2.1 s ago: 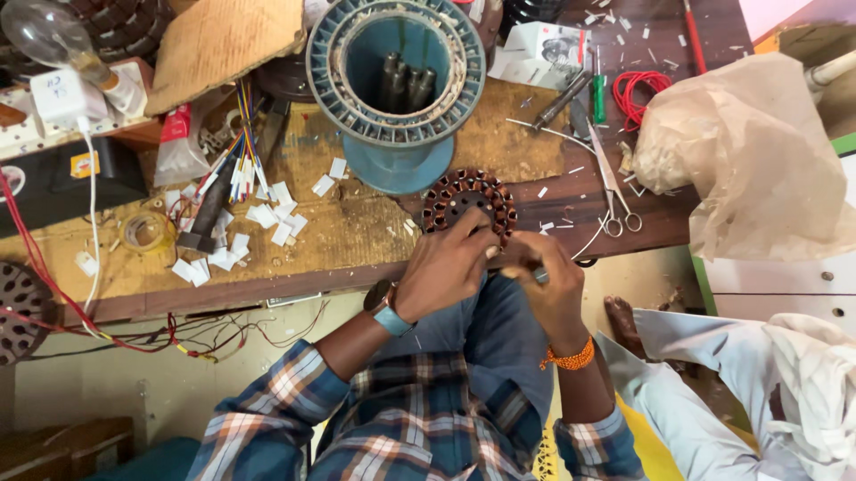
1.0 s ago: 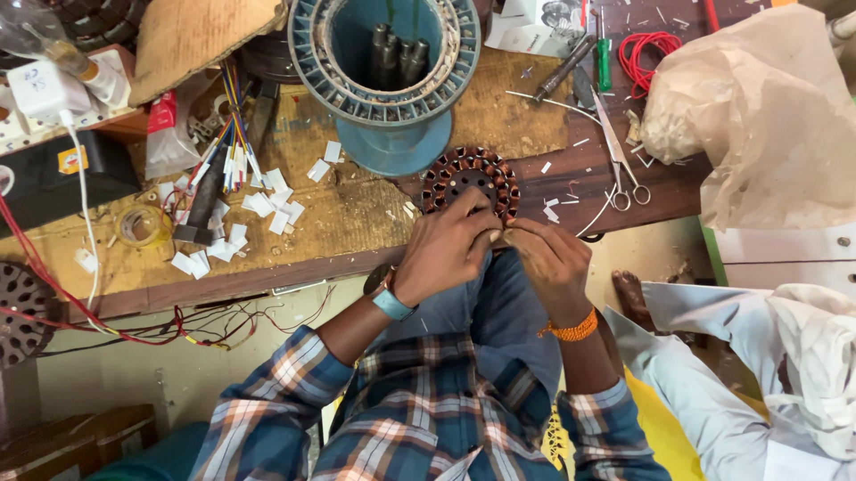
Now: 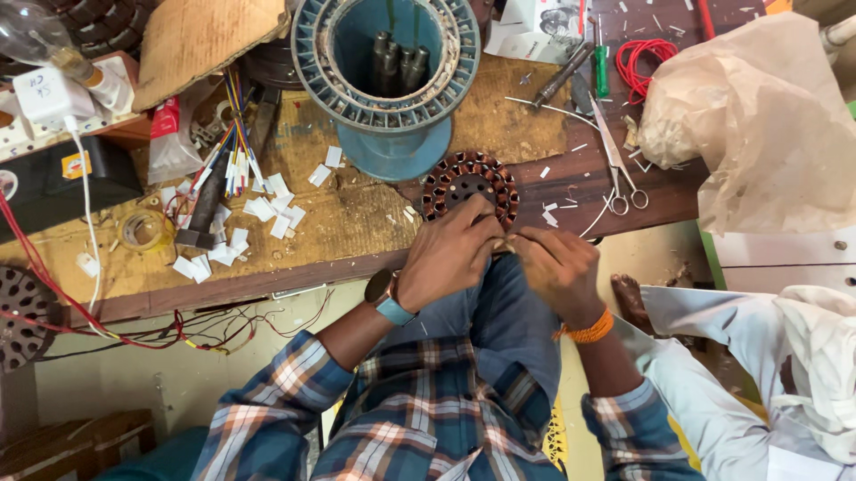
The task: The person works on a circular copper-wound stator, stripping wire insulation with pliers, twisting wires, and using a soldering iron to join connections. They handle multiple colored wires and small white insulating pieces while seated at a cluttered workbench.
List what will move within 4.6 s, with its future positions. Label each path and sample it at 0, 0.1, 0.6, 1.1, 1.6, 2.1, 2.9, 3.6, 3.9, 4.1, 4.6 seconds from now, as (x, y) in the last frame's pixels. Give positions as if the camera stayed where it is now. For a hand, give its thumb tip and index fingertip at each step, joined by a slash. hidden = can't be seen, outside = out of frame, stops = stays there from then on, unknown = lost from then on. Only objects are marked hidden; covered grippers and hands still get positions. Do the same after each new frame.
red and yellow lead wires: hidden hidden hidden hidden (470, 239) (470, 243) (467, 196) (482, 229) (460, 230) (460, 230) (469, 228)
thin blue lead wire: hidden hidden hidden hidden hidden hidden (461, 263) (474, 299) (493, 297) (477, 275) (490, 266)
left hand: (490, 243)/(495, 237) (489, 247)/(499, 240) (492, 243)/(498, 234) (481, 246)/(489, 234) (439, 284)/(477, 214) (457, 233)/(476, 201) (432, 210)/(436, 184) (481, 264)/(495, 182) (494, 324)/(502, 283) (462, 280)/(468, 272) (450, 206)/(452, 210)
right hand: (516, 244)/(517, 239) (512, 248)/(518, 250) (516, 247)/(528, 238) (502, 244)/(504, 246) (459, 280)/(449, 274) (428, 292)/(421, 288) (486, 292)/(486, 291) (489, 306)/(493, 303) (502, 301)/(503, 298) (509, 314)/(512, 312) (498, 240)/(509, 230)

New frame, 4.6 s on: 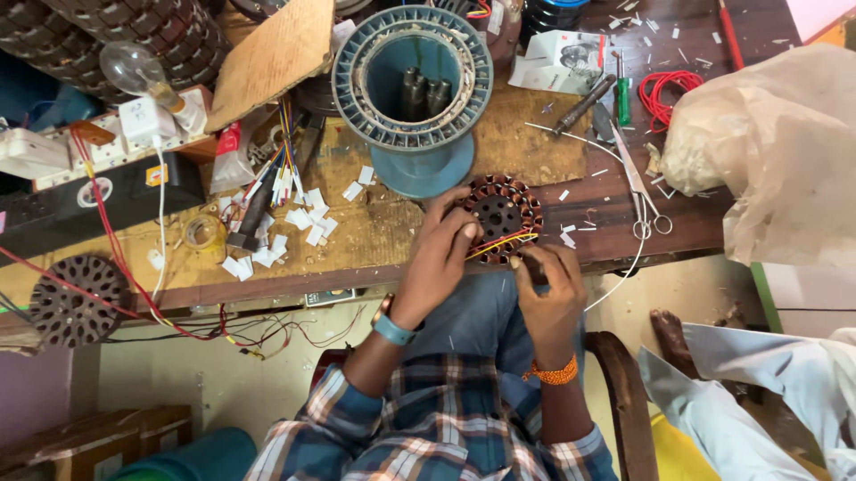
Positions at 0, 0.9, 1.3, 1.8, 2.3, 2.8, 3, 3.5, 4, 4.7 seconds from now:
red and yellow lead wires: (490, 246) (511, 242) (509, 242) (511, 237) (518, 237) (521, 235) (523, 235) hidden hidden hidden
thin blue lead wire: (508, 284) (530, 272) (537, 277) (542, 271) (546, 269) (532, 266) (531, 269) (532, 266) (530, 271) (544, 263)
left hand: (472, 225)/(473, 228) (507, 275)/(538, 254) (510, 283)/(531, 269) (523, 282)/(536, 265) (521, 277)/(542, 264) (526, 266)/(531, 254) (530, 263)/(534, 255) (530, 257)/(535, 248) (530, 265)/(534, 255) (530, 270)/(536, 259)
right hand: (519, 260)/(530, 251) (552, 295)/(549, 295) (560, 300)/(554, 300) (560, 288)/(556, 288) (567, 260)/(565, 262) (533, 272)/(540, 269) (526, 283)/(535, 274) (531, 275)/(538, 267) (534, 277)/(538, 268) (554, 259)/(561, 252)

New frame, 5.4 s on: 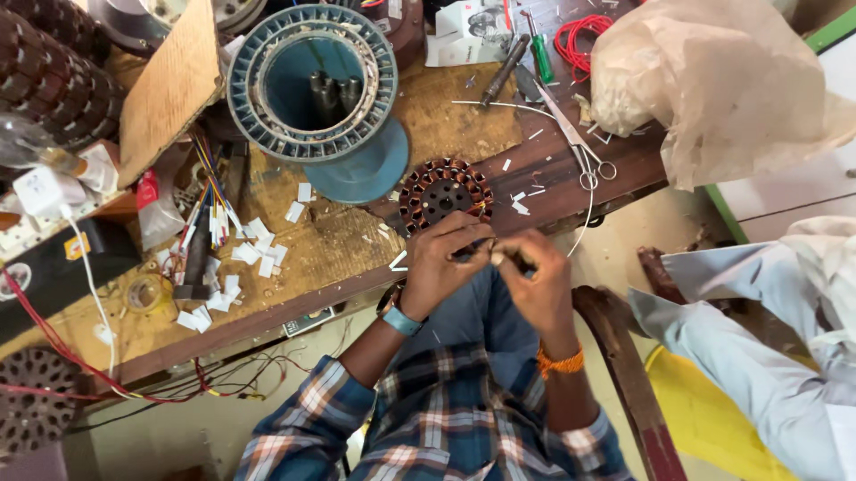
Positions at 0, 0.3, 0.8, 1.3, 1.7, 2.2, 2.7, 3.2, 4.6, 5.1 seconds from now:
thin blue lead wire: (491, 246) (495, 234) (493, 233) (503, 234) (493, 228) (493, 227) (491, 227) (492, 229) (509, 229) (501, 235)
left hand: (488, 247)/(488, 231) (487, 245)/(490, 232) (487, 244)/(488, 229) (495, 239)/(494, 228) (491, 235)/(484, 230) (489, 232)/(481, 228) (487, 233)/(482, 228) (487, 232)/(482, 228) (499, 231)/(499, 225) (496, 242)/(500, 231)
right hand: (498, 254)/(502, 248) (502, 224)/(502, 222) (499, 226)/(499, 222) (511, 235)/(504, 228) (512, 216)/(501, 215) (509, 240)/(504, 219) (510, 240)/(506, 216) (510, 240)/(504, 221) (521, 224)/(525, 218) (517, 241)/(520, 233)

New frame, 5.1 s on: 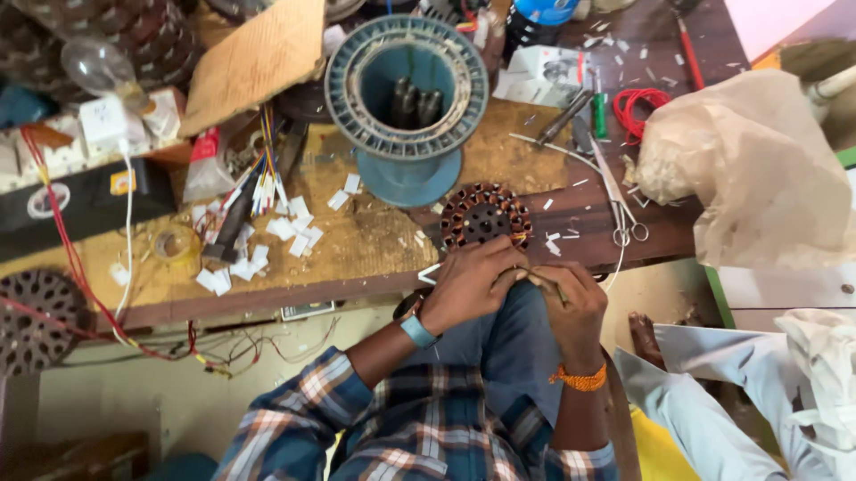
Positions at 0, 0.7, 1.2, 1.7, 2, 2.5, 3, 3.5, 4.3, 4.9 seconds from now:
red and yellow lead wires: hidden (514, 238) (500, 241) (481, 248) (498, 241) (496, 240) (489, 243) (508, 241) (496, 239) (497, 240)
thin blue lead wire: (522, 269) (531, 275) (525, 281) (525, 288) (525, 278) (519, 282) stops
left hand: (516, 274)/(522, 265) (516, 281)/(523, 271) (517, 284)/(522, 274) (511, 290)/(520, 279) (514, 284)/(520, 275) (503, 285)/(514, 274) (498, 291)/(513, 280) (508, 285)/(517, 272) (515, 292)/(527, 269) (509, 289)/(517, 274)
right hand: (534, 278)/(539, 271) (533, 279)/(541, 275) (525, 291)/(543, 281) (534, 292)/(523, 296) (535, 282)/(541, 278) (513, 293)/(529, 277) (528, 293)/(522, 297) (523, 284)/(533, 276) (656, 277)/(632, 285) (519, 289)/(532, 276)

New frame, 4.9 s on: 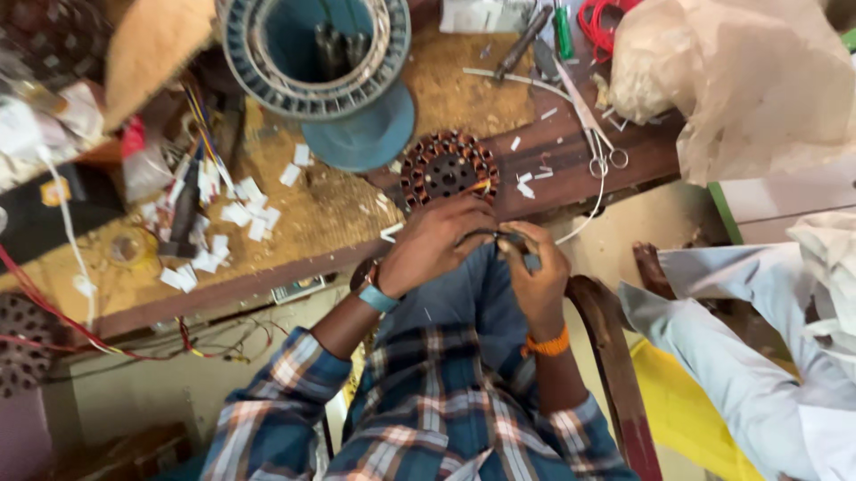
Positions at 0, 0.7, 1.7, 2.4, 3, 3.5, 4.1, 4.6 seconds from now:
steel scissors: (590, 123) (590, 123) (599, 135) (595, 133) (605, 124) (625, 138) (704, 161) (520, 268)
right hand: (502, 239)/(514, 224) (552, 242)/(522, 264) (618, 175)/(636, 131) (612, 203)/(669, 169) (644, 160)/(655, 139) (653, 183)/(664, 128) (675, 199)/(688, 164) (500, 323)/(507, 277)

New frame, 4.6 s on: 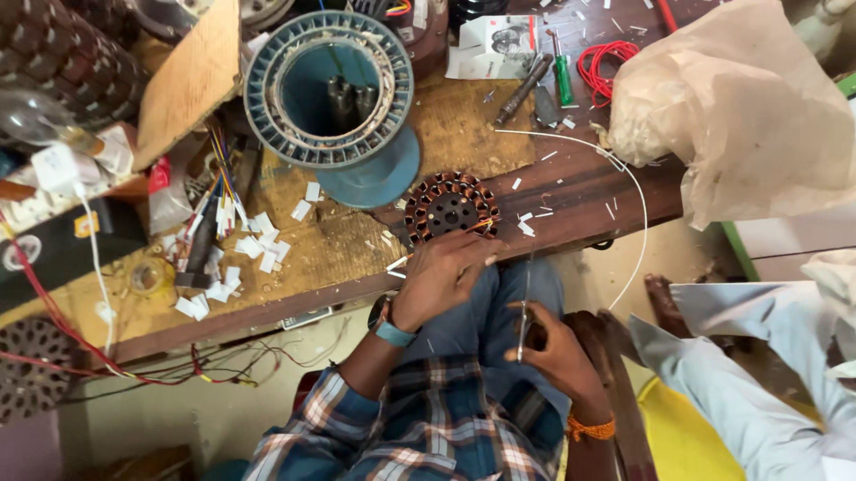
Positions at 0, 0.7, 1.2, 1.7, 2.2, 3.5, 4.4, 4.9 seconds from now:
steel scissors: (526, 301) (486, 293) (487, 287) (522, 308) (502, 262) (529, 267) (509, 251) (536, 261)
left hand: (483, 263)/(500, 246) (479, 265)/(482, 256) (475, 266)/(477, 255) (477, 257)/(479, 246) (490, 228)/(490, 214) (488, 237)/(489, 213) (488, 238)/(489, 225) (500, 221)/(491, 189)
right hand: (504, 356)/(512, 310) (474, 349)/(486, 305) (476, 344)/(489, 305) (492, 356)/(503, 327) (483, 315)/(508, 274) (505, 325)/(519, 278) (514, 301)/(530, 271) (519, 328)/(516, 294)

